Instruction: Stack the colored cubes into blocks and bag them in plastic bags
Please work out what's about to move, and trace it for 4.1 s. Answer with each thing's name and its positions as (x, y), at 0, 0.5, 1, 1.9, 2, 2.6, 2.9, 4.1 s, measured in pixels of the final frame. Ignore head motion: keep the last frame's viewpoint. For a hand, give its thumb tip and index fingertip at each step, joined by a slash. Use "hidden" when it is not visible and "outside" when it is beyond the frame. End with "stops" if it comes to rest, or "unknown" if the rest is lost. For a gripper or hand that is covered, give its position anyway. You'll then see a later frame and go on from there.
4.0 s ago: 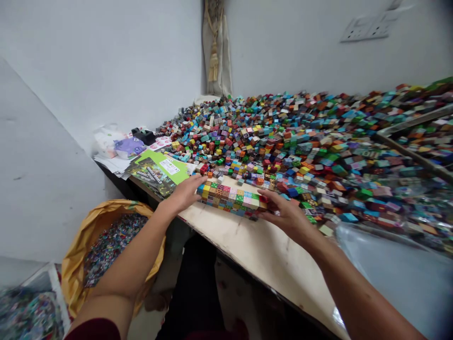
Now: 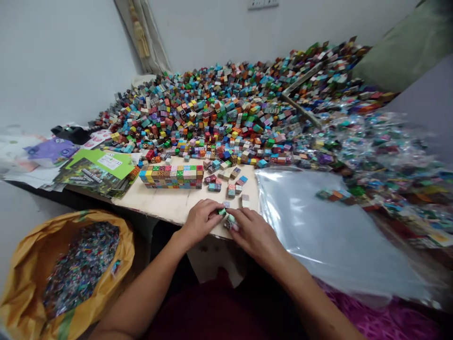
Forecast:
black patterned cube: hidden hidden hidden (246, 196) (252, 205) (243, 218) (253, 208) (235, 214)
left hand: (221, 216)/(225, 208) (217, 222)/(223, 209) (220, 222)/(223, 210) (222, 222)/(225, 215) (223, 223)/(225, 213) (229, 226)/(230, 209) stops
right hand: (235, 227)/(226, 212) (228, 224)/(221, 210) (229, 223)/(226, 215) (251, 200)/(245, 194) (257, 208)/(251, 202) (246, 222)/(238, 216) (255, 212)/(250, 206) (240, 219)/(239, 216)

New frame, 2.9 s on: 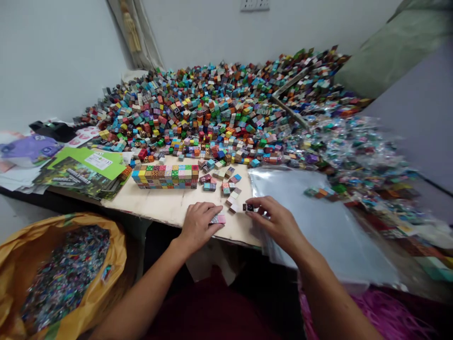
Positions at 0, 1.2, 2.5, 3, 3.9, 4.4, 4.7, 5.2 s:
row of cubes with green and orange end: (216, 217) (217, 214) (218, 215) (216, 217) (215, 211) (209, 211) stops
black patterned cube: (248, 208) (231, 214) hidden hidden hidden hidden hidden hidden
left hand: (223, 224)/(223, 208) (223, 223)/(222, 206) (230, 227)/(230, 214) (231, 224)/(231, 212) (225, 222)/(224, 203) (227, 218)/(229, 205) stops
right hand: (250, 211)/(245, 205) (235, 219)/(234, 215) (240, 206)/(225, 202) (244, 200)/(243, 193) (237, 212)/(228, 191) (238, 208)/(232, 202) (240, 207)/(235, 196) (242, 226)/(234, 217)

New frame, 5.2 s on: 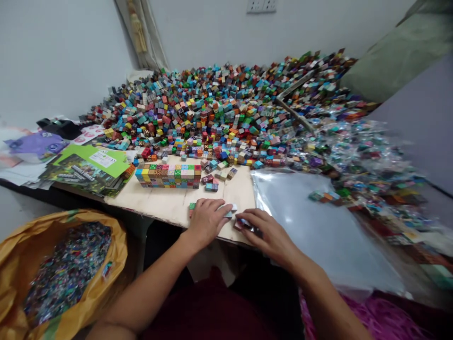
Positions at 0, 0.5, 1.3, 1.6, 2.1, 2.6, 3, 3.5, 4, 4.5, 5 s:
row of cubes with green and orange end: (212, 211) (214, 210) (212, 210) (212, 211) (215, 211) (216, 212) (216, 212) (200, 212) (196, 211) stops
left hand: (228, 219)/(232, 207) (229, 221)/(232, 207) (231, 219)/(233, 209) (231, 220)/(233, 209) (233, 220)/(233, 209) (232, 220)/(233, 208) (243, 246)/(249, 237) (229, 223)/(229, 208) (225, 221)/(225, 204) (223, 221)/(224, 204) (226, 220)/(229, 204)
right hand: (244, 227)/(235, 218) (240, 218)/(232, 203) (229, 197)/(220, 195) (225, 197)/(220, 200) (249, 210)/(245, 210) (244, 219)/(237, 206) (240, 218)/(232, 204) (220, 192)/(216, 184) (229, 198)/(224, 186) (233, 215)/(233, 205) (240, 210)/(237, 208)

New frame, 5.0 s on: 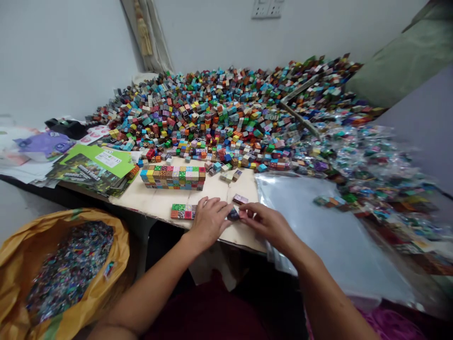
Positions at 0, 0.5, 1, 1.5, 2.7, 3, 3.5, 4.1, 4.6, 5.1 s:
row of cubes with green and orange end: (199, 212) (198, 212) (202, 213) (204, 212) (204, 213) (203, 213) (206, 213) (171, 169) stops
left hand: (230, 222)/(232, 206) (228, 222)/(232, 207) (228, 222)/(232, 205) (227, 222)/(232, 205) (170, 218)/(170, 206) (170, 218)/(170, 206) (170, 219)/(169, 207) (131, 177)/(133, 165) (135, 176)/(137, 165) (137, 177)/(138, 167)
right hand: (243, 213)/(240, 210) (250, 204)/(243, 197) (241, 218)/(232, 205) (236, 219)/(229, 209) (234, 221)/(229, 204) (213, 220)/(209, 206) (241, 219)/(235, 202) (202, 174)/(205, 164) (196, 172)/(199, 164) (199, 178)/(195, 158)

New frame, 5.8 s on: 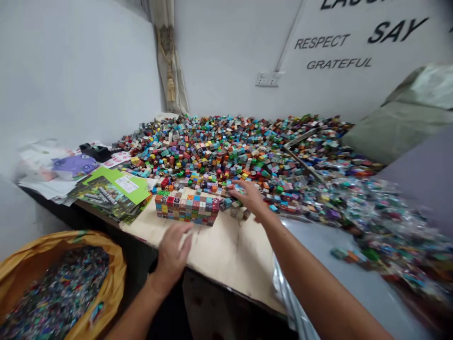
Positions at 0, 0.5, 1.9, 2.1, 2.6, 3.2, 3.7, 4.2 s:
row of cubes with gray end: (237, 204) (240, 213) (242, 254) (242, 253) (245, 258) (243, 264) (243, 266) (233, 264)
blue cube: hidden hidden hidden hidden hidden (245, 244) (259, 261) (250, 231)
left hand: (188, 234)/(192, 225) (223, 248)/(227, 241) (242, 263)/(239, 245) (243, 263)/(240, 242) (248, 269)/(248, 247) (253, 280)/(252, 254) (256, 285)/(252, 256) (245, 273)/(243, 255)
right hand: (230, 190)/(231, 184) (232, 219)/(225, 218) (248, 260)/(240, 247) (246, 257)/(240, 250) (262, 270)/(260, 258) (264, 258)/(256, 248) (264, 263)/(257, 255) (251, 235)/(244, 227)

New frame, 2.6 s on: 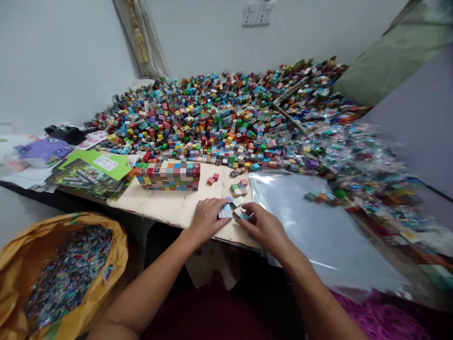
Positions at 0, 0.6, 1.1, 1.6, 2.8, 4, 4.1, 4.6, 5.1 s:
row of cubes with gray end: (227, 212) (226, 216) (225, 218) (216, 218) (222, 214) (220, 212) (218, 213) (213, 213) (213, 214)
blue cube: hidden (228, 201) (239, 212) (232, 189) hidden (233, 186) (233, 186) (234, 189) (248, 205)
green and pink cube cluster: (239, 188) (239, 188) (239, 188) hidden (242, 189) (235, 210) (234, 212) hidden hidden
red and pink cube pair: (213, 179) (213, 179) (213, 179) (213, 179) (228, 215) (223, 212) (222, 213) hidden hidden
left hand: (230, 220)/(230, 202) (234, 227)/(233, 208) (236, 231)/(233, 209) (226, 223)/(225, 210) (230, 221)/(230, 208) (225, 218)/(224, 207) (224, 219)/(224, 206) (236, 219)/(235, 204) (235, 220)/(237, 208)
right hand: (241, 218)/(241, 210) (244, 209)/(238, 202) (244, 213)/(238, 208) (233, 192)/(227, 186) (248, 203)/(242, 189) (241, 216)/(233, 205) (238, 218)/(232, 207) (238, 203)/(227, 199) (243, 208)/(236, 201)

